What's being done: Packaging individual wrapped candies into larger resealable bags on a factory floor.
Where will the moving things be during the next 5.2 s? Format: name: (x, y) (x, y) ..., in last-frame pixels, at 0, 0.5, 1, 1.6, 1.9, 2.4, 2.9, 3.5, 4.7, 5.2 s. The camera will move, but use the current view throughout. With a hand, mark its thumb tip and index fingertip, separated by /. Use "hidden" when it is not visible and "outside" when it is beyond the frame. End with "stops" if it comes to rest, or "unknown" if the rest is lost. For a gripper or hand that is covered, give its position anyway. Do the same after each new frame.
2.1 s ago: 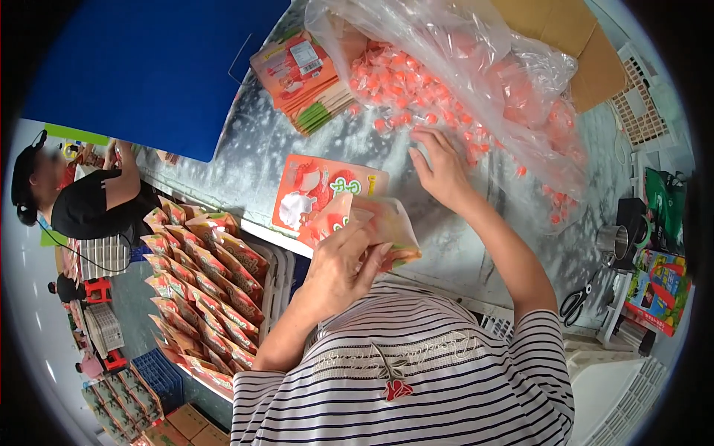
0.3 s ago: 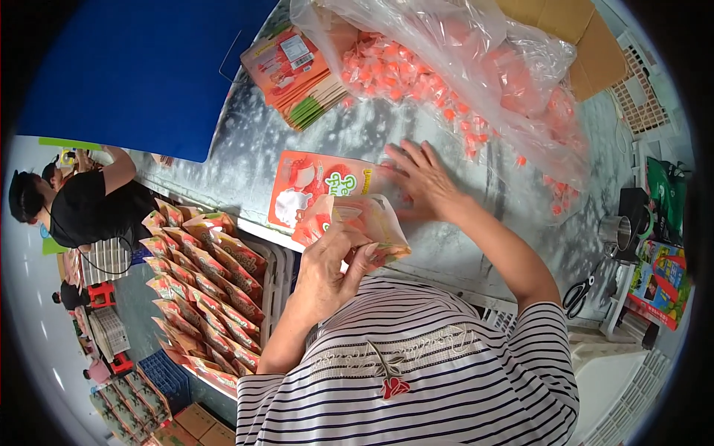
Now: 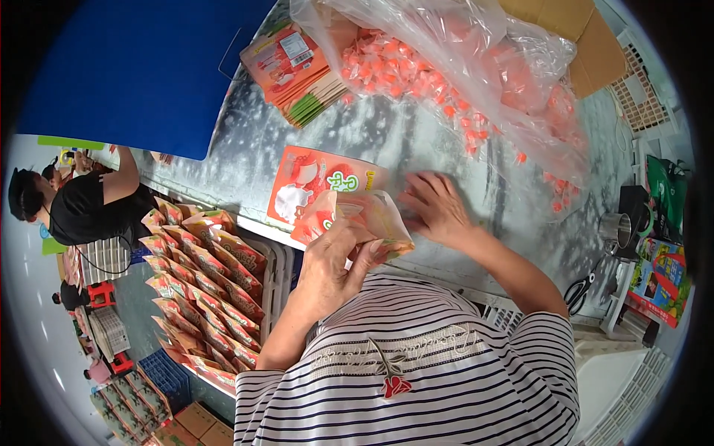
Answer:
orange Peeled Fudge pouch: (355, 225) (355, 223) (339, 215) (371, 212) (376, 255) (414, 283) (410, 276) (371, 239) (331, 279) (241, 322)
handful of wrapped red candies: (415, 206) (416, 181) (371, 207) (396, 194) hidden hidden hidden hidden hidden hidden
left hand: (376, 246)/(371, 241) (390, 241)/(384, 236) (379, 244)/(375, 236) (399, 249)/(399, 236) (372, 264)/(384, 226) (400, 280)/(425, 248) (398, 267)/(420, 256) (325, 216)/(350, 213) (310, 249)/(327, 254) (218, 319)/(224, 303)
right hand: (409, 224)/(403, 196) (422, 147)/(403, 148) (373, 246)/(374, 165) (426, 238)/(429, 232) (435, 289)/(431, 280) (438, 314)/(432, 276) (446, 299)/(447, 275) (425, 205)/(420, 207) (359, 233)/(356, 234) (245, 290)/(247, 285)

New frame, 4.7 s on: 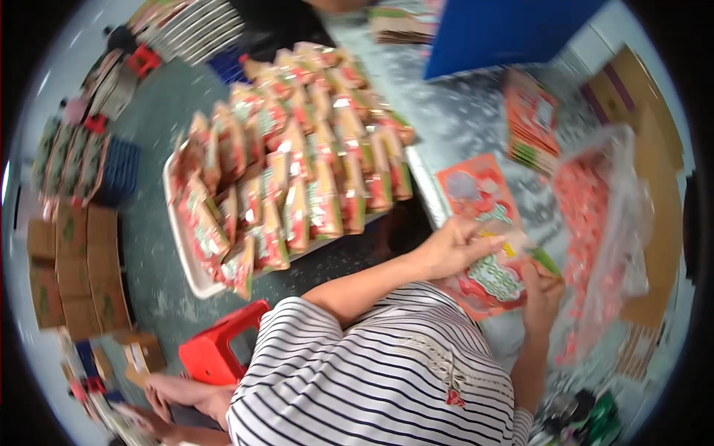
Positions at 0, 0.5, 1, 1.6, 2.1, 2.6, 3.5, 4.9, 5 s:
orange Peeled Fudge pouch: (493, 275) (370, 228) (353, 177) (251, 203) (268, 199) hidden hidden hidden hidden
orange Peeled Fudge pouch: (480, 198) (480, 198) (480, 198) (480, 198) (480, 198) (478, 203) (512, 258) (470, 286) (485, 290)
filled orange candy pouch: hidden (233, 205) (251, 193) (221, 197) (231, 192) hidden hidden hidden hidden
left hand: (499, 243)/(493, 255) (336, 197)/(350, 191) (270, 206)/(265, 207) (222, 206)/(224, 210) (257, 201)/(248, 187) (472, 261)/(481, 247) (497, 300)/(534, 296) (464, 314)/(476, 311) (471, 307)/(484, 303)
right hand: (525, 265)/(513, 263) (422, 212)/(417, 209) (405, 160)/(400, 148) (276, 225)/(279, 207) (377, 246)/(370, 243) (487, 285)/(477, 280) (506, 285)/(504, 279) (495, 284)/(492, 276) (503, 278)/(502, 270)

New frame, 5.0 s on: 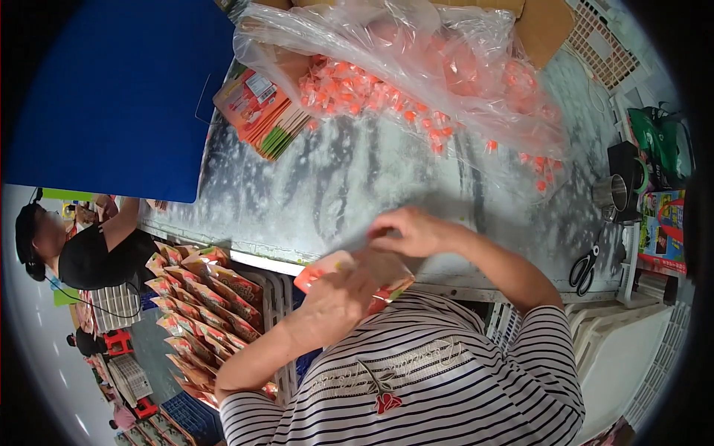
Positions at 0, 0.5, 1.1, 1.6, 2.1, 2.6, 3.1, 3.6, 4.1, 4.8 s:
orange Peeled Fudge pouch: (359, 279) (347, 293) (343, 295) (347, 294) (344, 297) (351, 294) (355, 294) (354, 285) (339, 278) (352, 261)
handful of wrapped red candies: hidden (417, 165) (420, 195) (423, 200) (449, 197) (445, 211) (436, 219) (443, 202) (367, 250) (356, 238)
left hand: (363, 303)/(368, 289) (350, 291)/(351, 281) (342, 288)/(339, 280) (348, 286)/(343, 279) (344, 288)/(342, 281) (349, 286)/(348, 280) (355, 285)/(353, 277) (355, 271)/(355, 260) (384, 280)/(376, 272) (387, 266)/(379, 262)
right hand: (379, 235)/(375, 228) (425, 152)/(420, 134) (431, 190)/(426, 167) (447, 201)/(441, 182) (399, 221)/(394, 199) (520, 93)/(512, 87) (427, 226)/(431, 189) (432, 205)/(433, 195) (364, 242)/(373, 233) (354, 217)/(364, 213)

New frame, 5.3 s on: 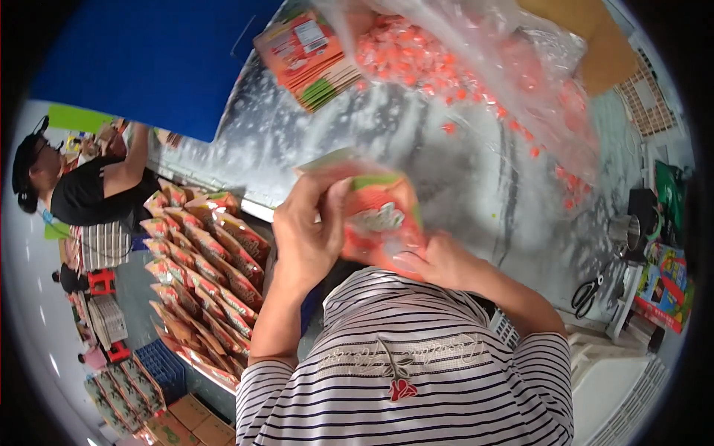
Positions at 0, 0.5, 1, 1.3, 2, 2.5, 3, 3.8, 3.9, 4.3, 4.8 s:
orange Peeled Fudge pouch: (368, 217) (342, 226) (317, 230) (338, 238) (354, 247) (355, 249) (359, 246) (359, 244) (367, 238) (383, 225) (371, 222)
handful of wrapped red candies: hidden hidden (481, 174) (475, 178) (471, 183) (462, 189) (469, 192) (464, 197) (469, 197) (442, 193) (415, 191)
left hand: (346, 185)/(341, 181) (327, 216)/(322, 216) (304, 218)/(295, 228) (329, 232)/(322, 234) (357, 247)/(352, 245) (362, 247)/(353, 248) (365, 248)/(357, 247) (362, 249)/(356, 243) (369, 245)/(361, 236) (404, 246)/(398, 232) (413, 250)/(418, 236)
right hand: (397, 258)/(405, 244) (500, 130)/(505, 126) (520, 147)/(514, 141) (492, 176)/(502, 149) (471, 198)/(482, 172) (440, 188)/(447, 178) (458, 193)/(459, 171) (458, 213)/(458, 192) (466, 205)/(467, 190) (449, 207)/(442, 197) (419, 177)/(413, 163)

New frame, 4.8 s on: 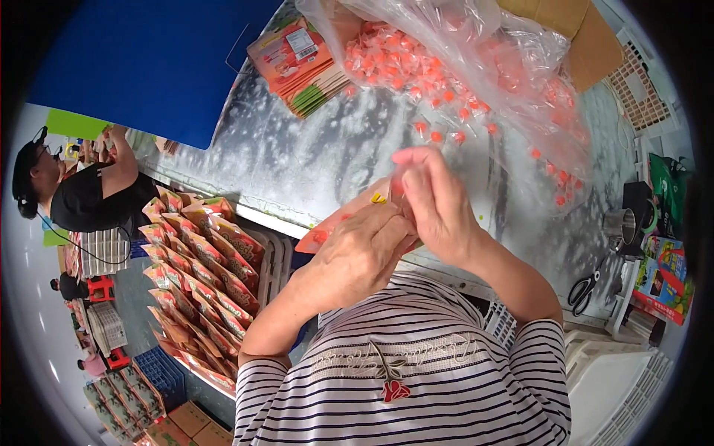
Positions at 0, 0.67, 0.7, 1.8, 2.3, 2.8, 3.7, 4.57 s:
orange Peeled Fudge pouch: (359, 221) (367, 221) (363, 220) (339, 224) (375, 219) (384, 212) (397, 242) (415, 258)
handful of wrapped red candies: (436, 136) (436, 136) (436, 136) (425, 152) (452, 178) (402, 185) hidden hidden
left hand: (402, 247)/(407, 233) (363, 242)/(364, 232) (358, 241)/(359, 233) (333, 235)/(330, 228) (366, 241)/(366, 234) (405, 233)/(412, 223) (381, 237)/(393, 207) (403, 242)/(420, 218)
right hand: (405, 174)/(400, 162) (444, 151)/(436, 130) (459, 130)/(452, 115) (414, 172)/(419, 124) (441, 179)/(443, 169) (383, 146)/(403, 142) (430, 265)/(420, 252) (432, 281)/(440, 265)

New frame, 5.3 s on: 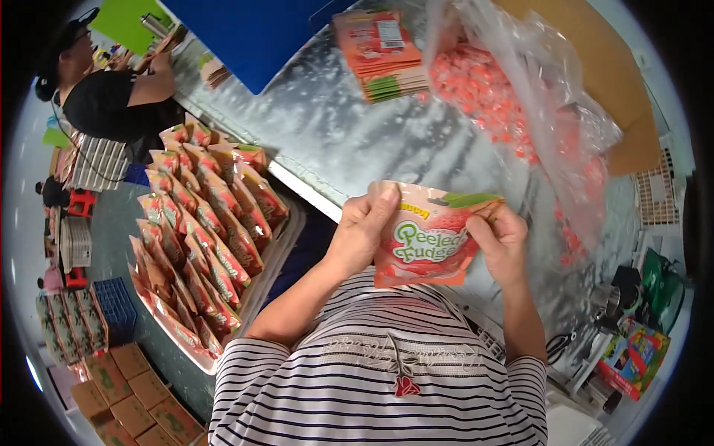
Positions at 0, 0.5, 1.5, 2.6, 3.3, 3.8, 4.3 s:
orange Peeled Fudge pouch: (430, 236) (429, 247) (213, 208) (166, 228) hidden hidden hidden
left hand: (389, 193)/(409, 206) (417, 221)/(419, 212) (183, 221)/(178, 223) (225, 220)/(215, 210) (388, 84)/(384, 62) (368, 62)/(359, 61) (353, 41)/(353, 46)
right hand: (470, 216)/(469, 212) (478, 212)/(473, 212) (243, 172)/(247, 166) (312, 184)/(311, 184) (453, 241)/(445, 238) (441, 242)/(434, 239) (444, 251)/(436, 248)

